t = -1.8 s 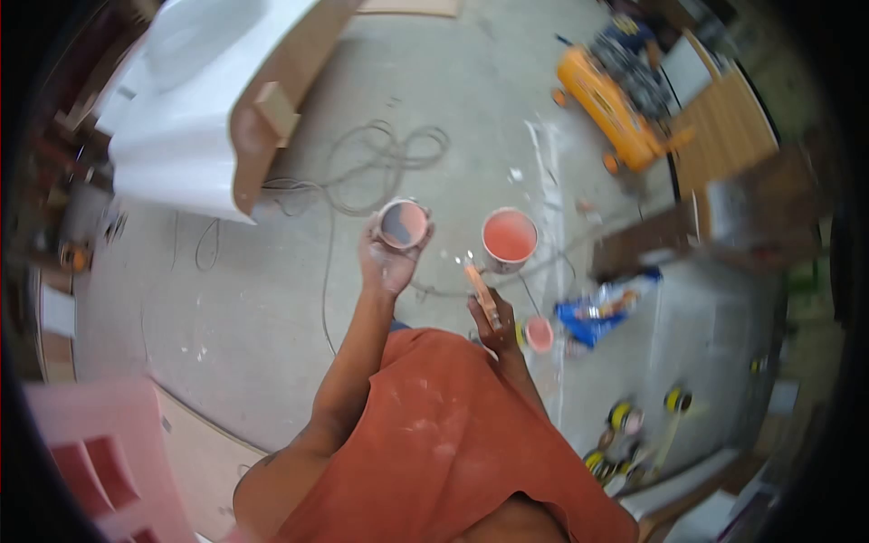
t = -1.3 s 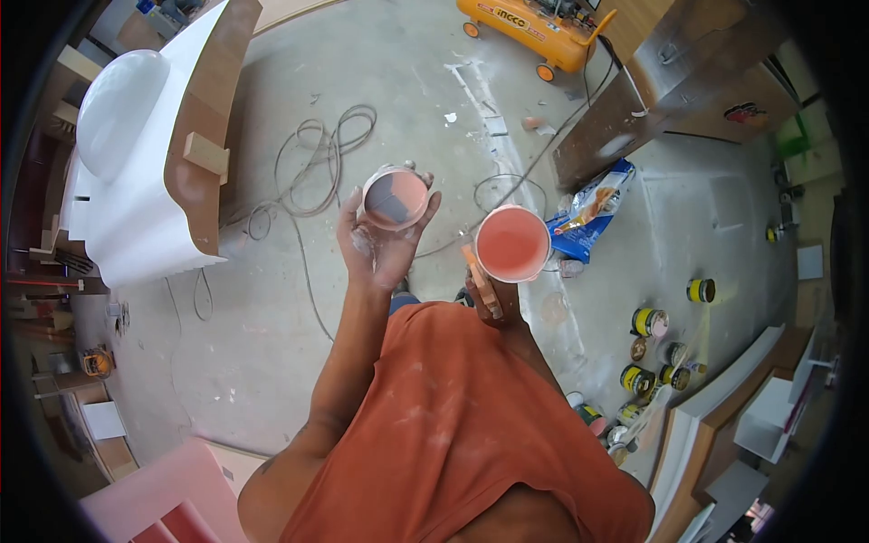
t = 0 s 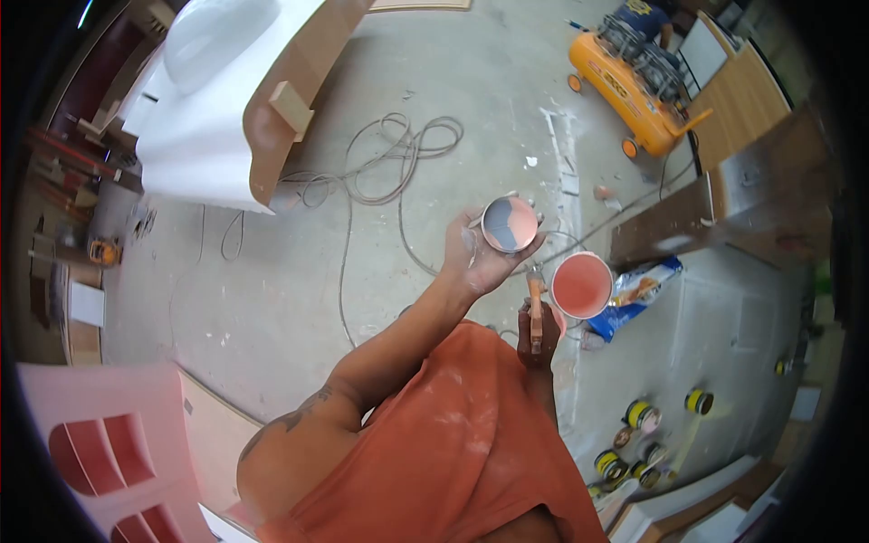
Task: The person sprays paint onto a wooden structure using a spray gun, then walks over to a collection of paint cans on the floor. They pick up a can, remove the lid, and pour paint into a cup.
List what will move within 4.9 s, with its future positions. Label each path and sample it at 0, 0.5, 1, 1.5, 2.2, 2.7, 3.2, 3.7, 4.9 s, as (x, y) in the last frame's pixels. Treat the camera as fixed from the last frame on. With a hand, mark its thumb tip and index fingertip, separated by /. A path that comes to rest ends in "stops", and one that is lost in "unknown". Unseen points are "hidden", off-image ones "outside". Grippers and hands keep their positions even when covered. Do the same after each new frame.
orange spray gun with metal cup: (539, 296) (512, 290) (481, 314) (458, 310) (448, 302) (442, 308) (434, 316) (466, 314) (565, 416)
small spray gun cup lid: (509, 224) (470, 232) (446, 267) (424, 268) (435, 268) (421, 282) (427, 273) (446, 251) hidden
left hand: (486, 208)/(514, 194) (443, 217)/(468, 199) (460, 279)/(439, 232) (433, 281)/(419, 248) (441, 285)/(440, 262) (426, 296)/(434, 279) (431, 290)/(445, 268) (454, 261)/(453, 234) (486, 240)/(494, 239)
right hand: (524, 313)/(526, 303) (505, 310)/(507, 299) (461, 320)/(463, 307) (447, 320)/(450, 314) (451, 321)/(453, 316) (441, 331)/(441, 326) (389, 311)/(391, 308) (456, 320)/(455, 317) (552, 398)/(546, 394)

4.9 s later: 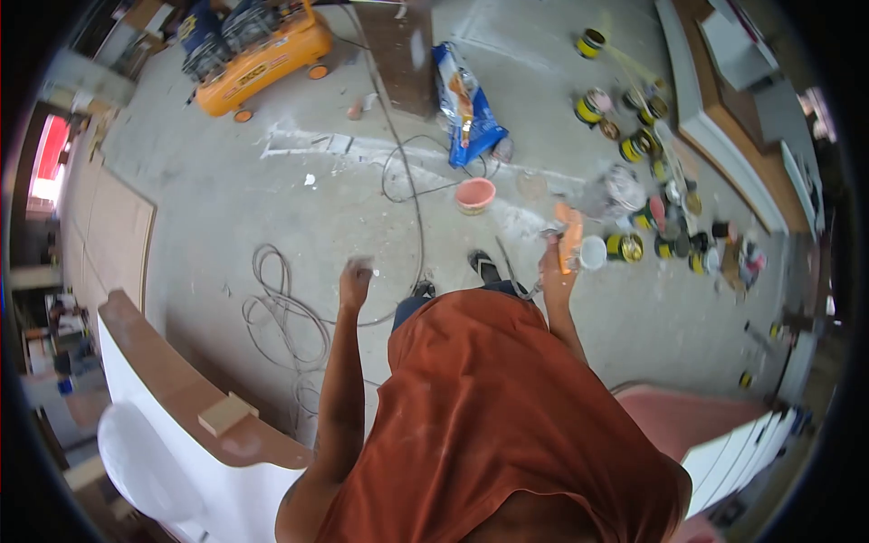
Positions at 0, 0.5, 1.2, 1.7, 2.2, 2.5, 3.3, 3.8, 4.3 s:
orange spray gun with metal cup: (572, 228) (552, 354) (548, 299) (560, 272) (545, 261) (547, 252) (588, 213) (621, 196) (626, 174)
round can of pink paint: (475, 195) (475, 195) (475, 195) (475, 195) (475, 195) (475, 194) (497, 171) (566, 141) (610, 129)
left hand: (369, 272)/(368, 262) (358, 316)/(361, 320) (433, 231)/(429, 226) (467, 190)/(465, 189) (463, 195)/(446, 192) (462, 200)/(455, 197) (478, 169)/(477, 169) (550, 132)/(546, 132) (599, 117)/(598, 118)
right hand: (548, 240)/(543, 244) (534, 359)/(532, 361) (540, 305)/(542, 303) (556, 272)/(557, 272) (534, 270)/(536, 271) (536, 261)/(538, 262) (578, 215)/(579, 216) (620, 193)/(619, 197) (628, 170)/(624, 174)

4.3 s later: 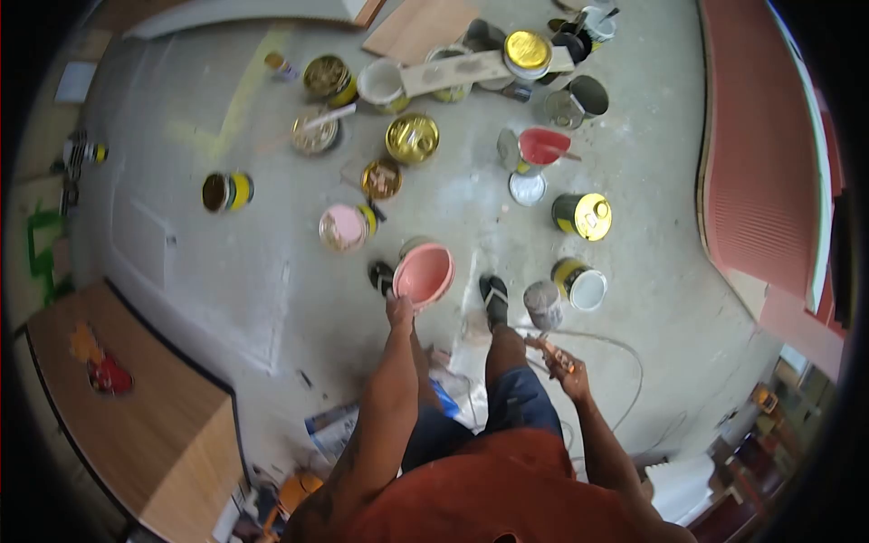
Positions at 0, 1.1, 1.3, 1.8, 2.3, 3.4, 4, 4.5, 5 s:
orange spray gun with metal cup: (546, 345) (552, 239) (553, 232) (548, 207) (541, 213) (512, 225) stops
round can of pink paint: (422, 273) (455, 183) (460, 173) stops
left hand: (403, 295)/(400, 283) (431, 189)/(428, 186) (441, 182)/(438, 180) (431, 185)/(432, 181) (431, 188)/(428, 183) stops
right hand: (549, 362)/(547, 353) (546, 242)/(541, 251) (547, 235)/(542, 242) (541, 208)/(537, 214) (528, 219)/(526, 222) (565, 251)/(566, 243) (502, 205)/(499, 200) (509, 208)/(509, 203) (503, 204)/(502, 199)

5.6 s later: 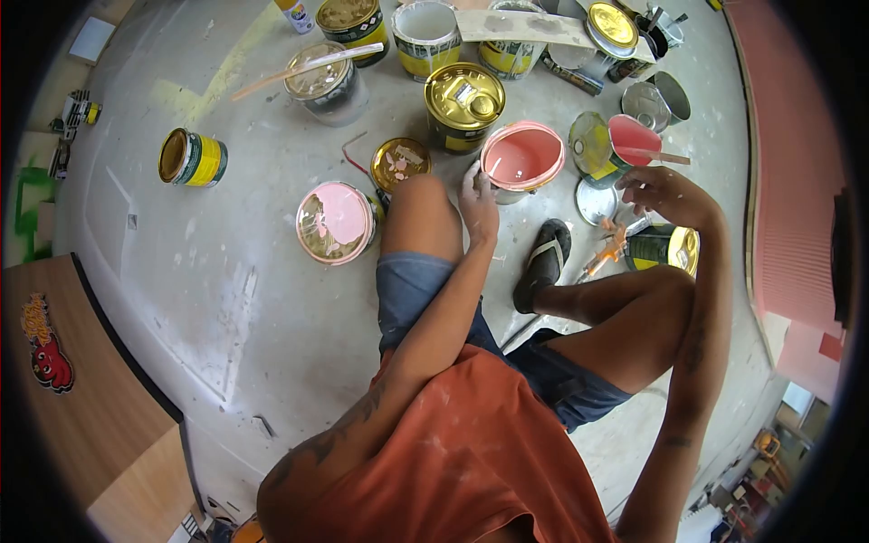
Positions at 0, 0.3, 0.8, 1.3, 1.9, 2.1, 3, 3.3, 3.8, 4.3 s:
gold can lid with pink splotches: (402, 163) (402, 163) (402, 163) (408, 170) (406, 163) (394, 141) (468, 126) (480, 128) (490, 122) (482, 105)
left hand: (485, 173)/(480, 163) (416, 114)/(409, 118) (380, 145)/(376, 141) (379, 154)/(375, 149) (381, 144)/(373, 139) (364, 125)/(355, 121) (398, 95)/(392, 90) (416, 97)/(407, 91) (415, 83)/(412, 80) (456, 104)/(407, 44)
right hand: (629, 194)/(623, 191) (629, 201)/(618, 193) (620, 241)/(612, 229) (622, 223)/(613, 215) (617, 215)/(607, 206) (610, 207)/(600, 196) (534, 117)/(545, 143) (547, 125)/(551, 144) (558, 117)/(562, 138) (553, 109)/(553, 134)

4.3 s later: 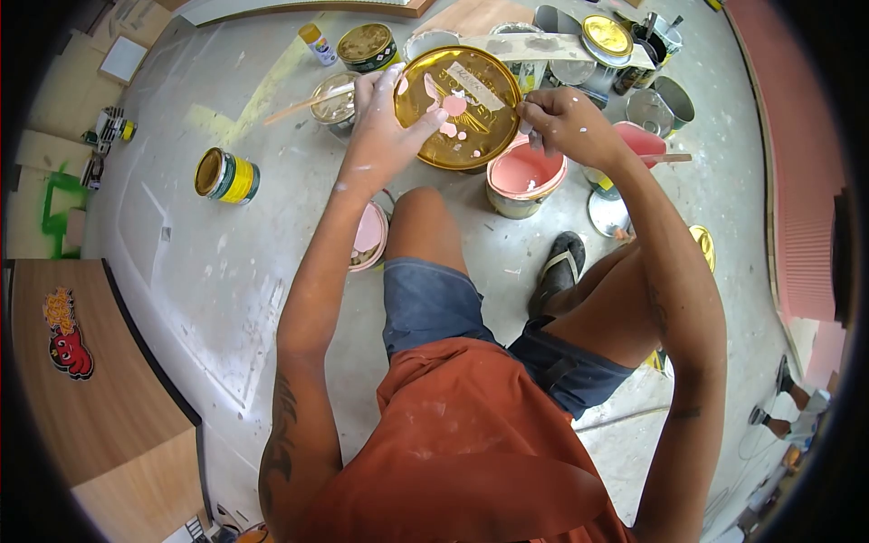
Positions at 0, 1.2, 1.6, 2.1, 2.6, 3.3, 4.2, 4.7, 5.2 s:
gold can lid with pink splotches: (456, 107) (459, 105) (460, 104) (473, 108) (498, 133) (526, 169) stops
left hand: (440, 111)/(398, 66) (437, 109)/(399, 65) (420, 97)/(400, 62) (411, 97)/(411, 74) (453, 135)/(453, 124) (485, 156)/(485, 151) (469, 158)/(473, 169) (466, 156)/(472, 159) (460, 158)/(465, 162)
right hand: (525, 107)/(532, 132) (527, 99)/(537, 126) (532, 101)/(536, 124) (539, 100)/(544, 121) (546, 108)/(552, 121) (581, 136)/(582, 143) stops

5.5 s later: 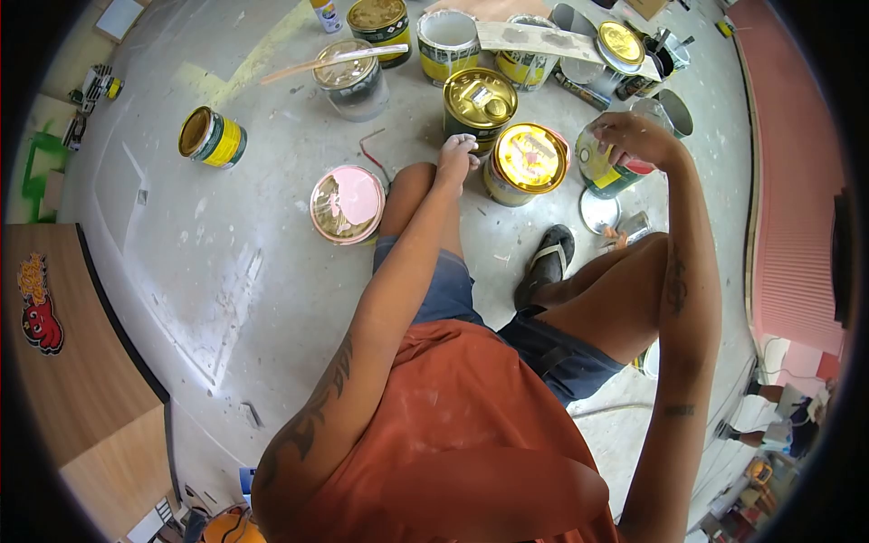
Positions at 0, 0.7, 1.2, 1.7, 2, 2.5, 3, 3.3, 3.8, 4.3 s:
left hand: (471, 139)/(473, 138) (486, 146)/(487, 148) (478, 144)/(481, 141) (478, 141)/(484, 141) (476, 140)/(483, 140) (475, 136)/(480, 132) (473, 132)/(481, 131) (475, 138)/(479, 129) (483, 137)/(484, 131) (484, 127)/(485, 129)

